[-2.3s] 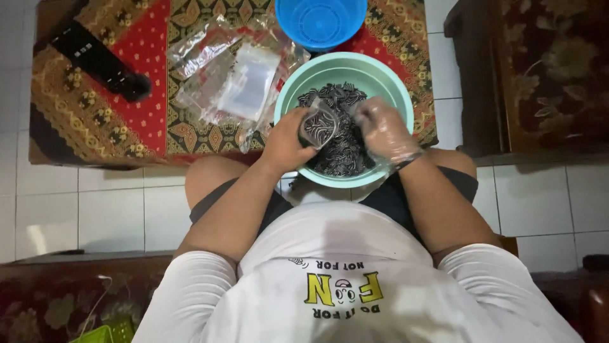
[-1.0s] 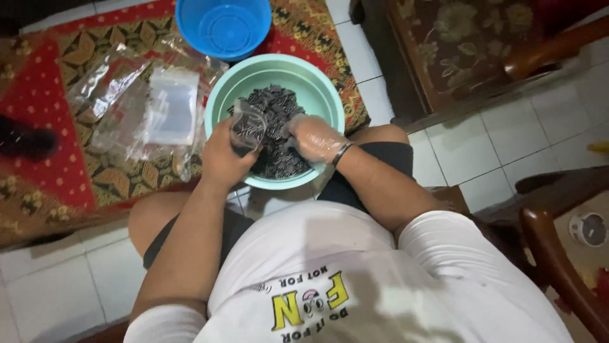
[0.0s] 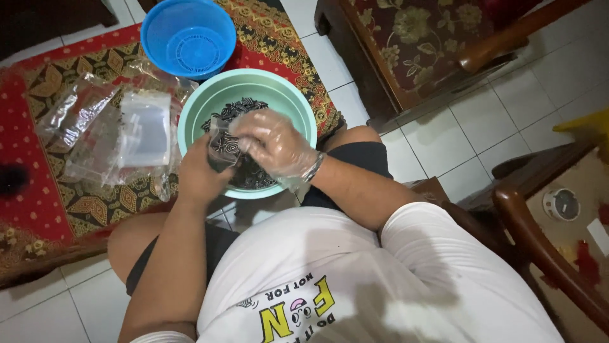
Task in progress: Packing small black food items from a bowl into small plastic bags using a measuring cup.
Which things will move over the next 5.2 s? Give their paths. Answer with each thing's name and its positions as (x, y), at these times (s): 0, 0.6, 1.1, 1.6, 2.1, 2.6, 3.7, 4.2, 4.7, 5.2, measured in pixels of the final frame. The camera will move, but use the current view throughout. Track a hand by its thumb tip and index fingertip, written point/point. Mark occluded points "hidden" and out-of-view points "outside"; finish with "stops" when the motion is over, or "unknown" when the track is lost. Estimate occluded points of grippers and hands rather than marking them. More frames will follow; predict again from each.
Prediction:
small clear plastic bag of black swirl snacks: (224, 146) (227, 141) (219, 154) (230, 157) (232, 154) (234, 155) (235, 154) (233, 155) (231, 154) (237, 152)
left hand: (230, 170)/(211, 138) (236, 165)/(208, 137) (243, 170)/(209, 144) (248, 173)/(218, 143) (247, 174)/(216, 140) (246, 179)/(216, 141) (240, 177)/(218, 131) (240, 176)/(214, 134) (244, 177)/(216, 136) (244, 175)/(222, 141)
right hand: (238, 140)/(232, 138) (245, 143)/(234, 123) (261, 168)/(276, 168) (261, 165)/(261, 161) (266, 165)/(260, 162) (254, 146)/(251, 141) (254, 173)/(262, 169) (254, 166)/(253, 165) (258, 131)/(259, 131) (259, 127)/(254, 124)

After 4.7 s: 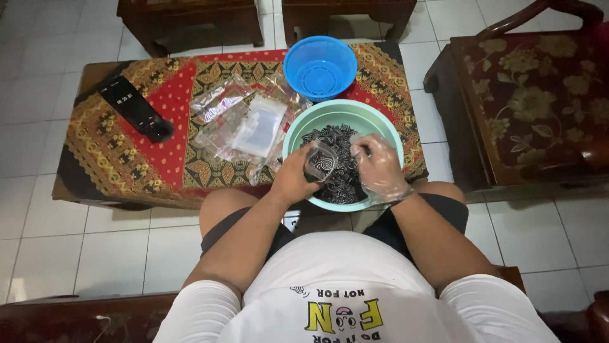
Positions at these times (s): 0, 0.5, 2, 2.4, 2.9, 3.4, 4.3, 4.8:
left hand: (322, 185)/(314, 144) (323, 184)/(316, 150) (333, 172)/(313, 147) (327, 170)/(306, 146) (326, 171)/(309, 145) (321, 176)/(314, 148) (319, 182)/(313, 149) (318, 181)/(311, 148)
right hand: (353, 148)/(353, 149) (356, 145)/(352, 141) (350, 180)/(345, 166) (347, 185)/(354, 183) (346, 190)/(352, 191) (346, 167)/(344, 164) (335, 181)/(341, 166) (336, 185)/(337, 182)

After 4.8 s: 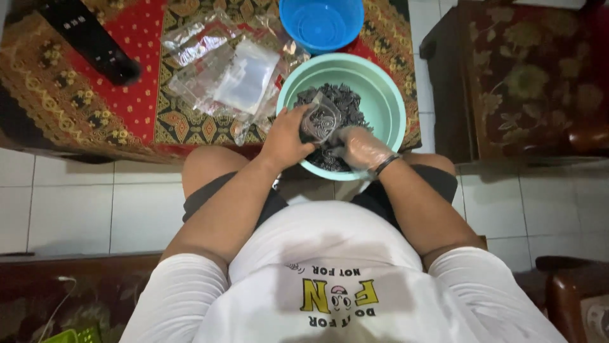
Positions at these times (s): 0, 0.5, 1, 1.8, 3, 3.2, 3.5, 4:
right hand: (333, 149)/(332, 146) (342, 138)/(339, 136) (355, 107)/(354, 102) (341, 108)/(341, 84) (360, 125)/(352, 117) (362, 128)/(353, 121) (371, 125)/(362, 117) (362, 128)/(349, 117)

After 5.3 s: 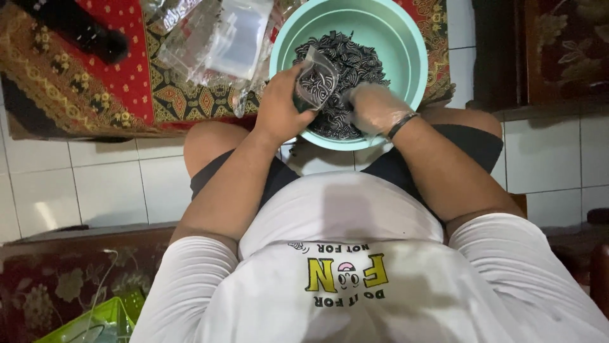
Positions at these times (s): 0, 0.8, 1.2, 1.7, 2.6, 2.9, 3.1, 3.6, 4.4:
right hand: (344, 118)/(344, 103) (353, 90)/(352, 76) (359, 100)/(356, 83) (365, 80)/(361, 77) (348, 93)/(346, 65) (350, 98)/(349, 89) (350, 87)/(345, 85) (362, 80)/(351, 75) (346, 78)/(336, 71)

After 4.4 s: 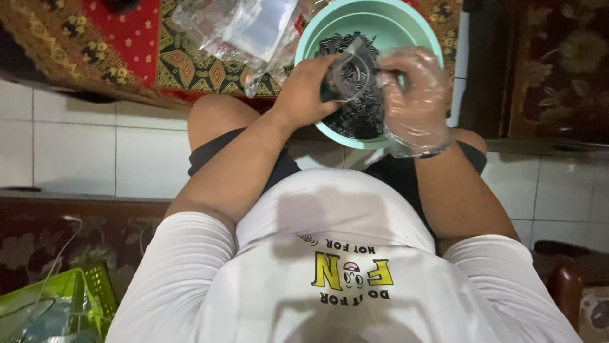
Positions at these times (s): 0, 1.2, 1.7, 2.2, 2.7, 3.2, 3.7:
right hand: (386, 74)/(382, 64) (377, 94)/(376, 93) (394, 58)/(400, 58) (394, 68)/(396, 51) (361, 123)/(364, 114) (394, 76)/(392, 71) (390, 68)/(395, 66)

